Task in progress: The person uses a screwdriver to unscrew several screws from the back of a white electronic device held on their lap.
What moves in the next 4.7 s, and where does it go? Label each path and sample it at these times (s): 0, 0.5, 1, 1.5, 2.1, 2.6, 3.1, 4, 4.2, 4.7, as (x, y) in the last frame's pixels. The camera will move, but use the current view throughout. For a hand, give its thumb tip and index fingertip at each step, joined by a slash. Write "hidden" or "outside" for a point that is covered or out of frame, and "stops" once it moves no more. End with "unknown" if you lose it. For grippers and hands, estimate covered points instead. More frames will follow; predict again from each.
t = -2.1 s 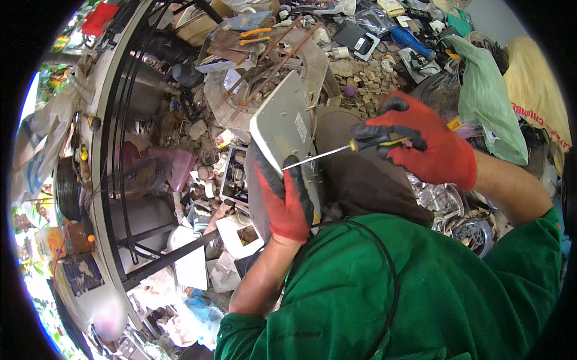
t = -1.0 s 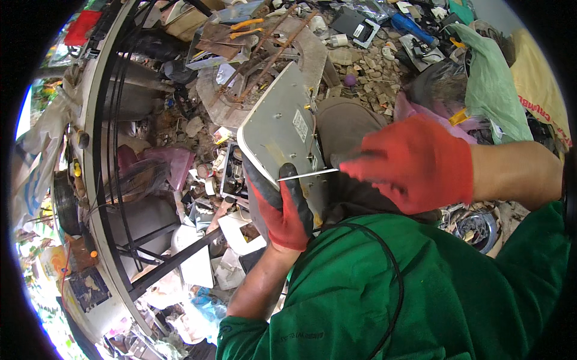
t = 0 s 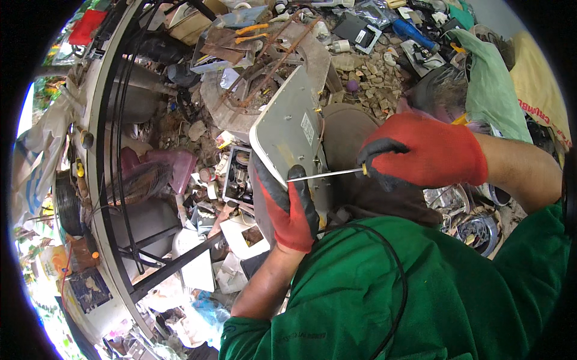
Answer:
left hand: (290, 178)/(255, 158) (295, 182)/(255, 160) (299, 189)/(297, 172) (301, 188)/(264, 172) (300, 188)/(255, 170) (296, 189)/(253, 170) (305, 188)/(257, 163) (303, 186)/(255, 160) (299, 188)/(253, 165) (298, 188)/(250, 163)
right hand: (379, 171)/(367, 157) (380, 194)/(370, 184) (410, 165)/(390, 163) (428, 188)/(407, 159) (418, 189)/(403, 159) (411, 199)/(396, 167) (426, 174)/(408, 142) (417, 184)/(402, 156) (417, 178)/(401, 144) (414, 181)/(400, 145)

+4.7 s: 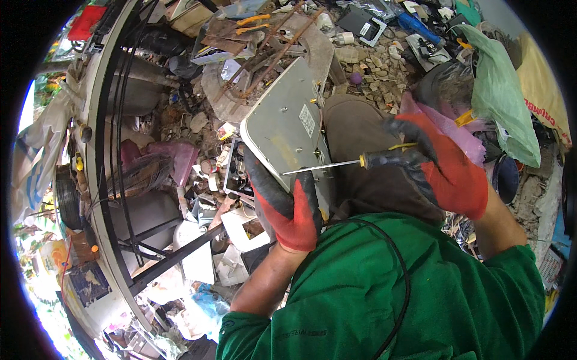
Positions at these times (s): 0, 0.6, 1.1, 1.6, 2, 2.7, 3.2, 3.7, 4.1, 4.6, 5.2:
flat white electronic device: (286, 132) (287, 131) (287, 132) (286, 133) (293, 130) (287, 133) (282, 135) (282, 140) (278, 147) (279, 154) (280, 153)
black and yellow screwdriver: (362, 161) (366, 162) (365, 162) (364, 168) (373, 157) (362, 159) (354, 155) (357, 142) (350, 144) (350, 147) (339, 154)
right hand: (418, 175)/(404, 137) (425, 165)/(409, 134) (421, 175)/(407, 136) (418, 178)/(402, 146) (418, 176)/(411, 138) (421, 171)/(402, 134) (415, 167)/(396, 123) (413, 136)/(390, 99) (409, 152)/(389, 113) (409, 154)/(390, 112) (404, 159)/(381, 109)

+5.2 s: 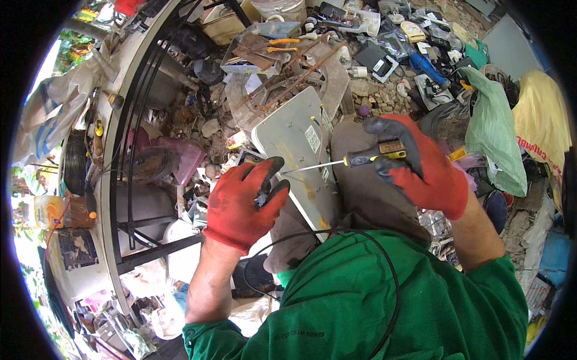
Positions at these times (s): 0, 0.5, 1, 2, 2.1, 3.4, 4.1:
black and yellow screwdriver: (346, 161) (346, 158) (345, 161) (375, 149) (377, 148) (355, 171) (344, 217)
left hand: (280, 192)/(274, 161) (280, 191)/(275, 161) (281, 190)/(277, 166) (286, 193)/(287, 182) (286, 193)/(287, 181) (98, 226)/(93, 223) (296, 234)/(253, 191)
right hand: (398, 171)/(384, 129) (400, 169)/(380, 130) (394, 176)/(373, 140) (410, 167)/(411, 152) (412, 165)/(412, 148) (384, 182)/(381, 177) (385, 220)/(369, 191)

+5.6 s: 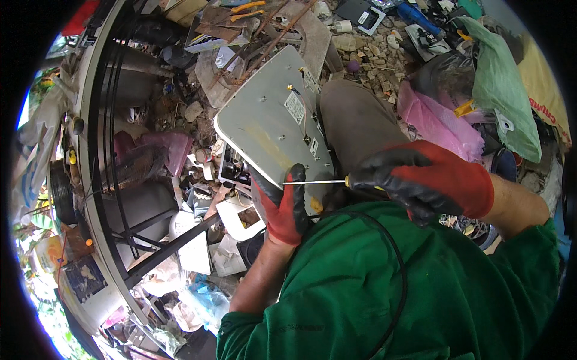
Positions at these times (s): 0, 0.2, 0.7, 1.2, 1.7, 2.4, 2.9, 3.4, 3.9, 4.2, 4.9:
black and yellow screwdriver: (348, 181) (351, 180) (350, 181) (356, 177) (357, 180) (363, 181) (353, 175) (353, 178) (353, 180) (349, 177) (360, 177)
left hand: (293, 182)/(279, 158) (297, 187)/(289, 162) (304, 189)/(292, 163) (307, 186)/(300, 162) (310, 183)/(297, 158) (318, 181)/(269, 147) (302, 172)/(266, 145) (309, 175)/(265, 149) (316, 179)/(262, 147) (313, 176)/(250, 148) (312, 192)/(278, 167)
right hand: (392, 180)/(366, 178) (383, 181)/(363, 178) (399, 191)/(367, 177) (380, 198)/(367, 185) (379, 194)/(361, 187) (383, 198)/(375, 197) (376, 194)/(362, 177) (374, 188)/(360, 173) (380, 198)/(370, 185) (380, 194)/(357, 176) (420, 182)/(397, 163)

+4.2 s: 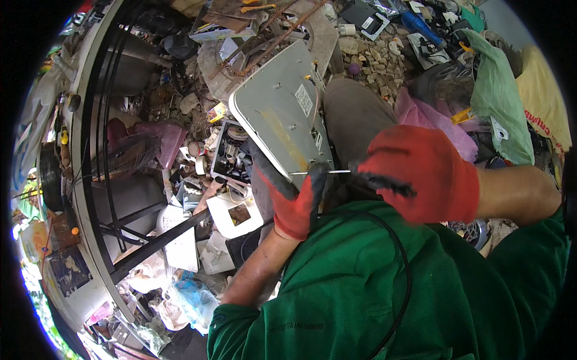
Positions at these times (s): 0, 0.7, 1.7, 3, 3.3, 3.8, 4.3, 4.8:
flat white electronic device: (283, 119) (283, 120) (282, 121) (281, 126) (284, 127) stops
black and yellow screwdriver: (359, 171) (368, 172) (364, 168) (363, 166) (365, 167) (364, 167) (365, 166) (363, 160)
left hand: (319, 170)/(254, 138) (317, 186)/(282, 159) (312, 187)/(258, 160) (300, 187)/(280, 163) (298, 190)/(278, 166) (298, 189)/(271, 162) (295, 185)/(273, 159) (299, 185)/(281, 166)
right hand: (387, 189)/(368, 169) (427, 178)/(404, 159) (413, 186)/(402, 152) (411, 179)/(399, 152) (418, 172)/(403, 137) (416, 187)/(402, 158) (420, 185)/(405, 149) (416, 177)/(401, 143)

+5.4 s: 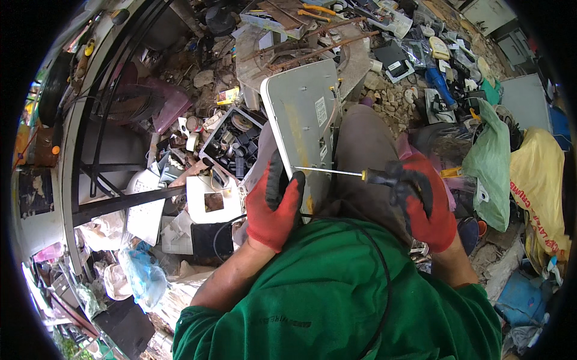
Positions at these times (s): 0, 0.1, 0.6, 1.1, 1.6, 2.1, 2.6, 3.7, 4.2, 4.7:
black and yellow screwdriver: (364, 175) (364, 174) (355, 177) (354, 174) (354, 175) (378, 173) (367, 176) (369, 176) (362, 194) (351, 213)
left hand: (291, 183)/(280, 154) (291, 183)/(281, 155) (285, 180)/(274, 156) (283, 181)/(266, 157) (281, 181)/(280, 158) (284, 180)/(294, 168) (293, 179)/(297, 171) (51, 162)/(48, 160) (261, 210)/(218, 155) (302, 201)/(284, 171)
right hand: (409, 201)/(407, 164) (408, 201)/(408, 163) (395, 208)/(399, 175) (400, 196)/(398, 161) (399, 202)/(390, 196) (413, 197)/(413, 193) (401, 196)/(400, 189) (391, 198)/(393, 180) (396, 211)/(379, 192) (382, 236)/(372, 206)

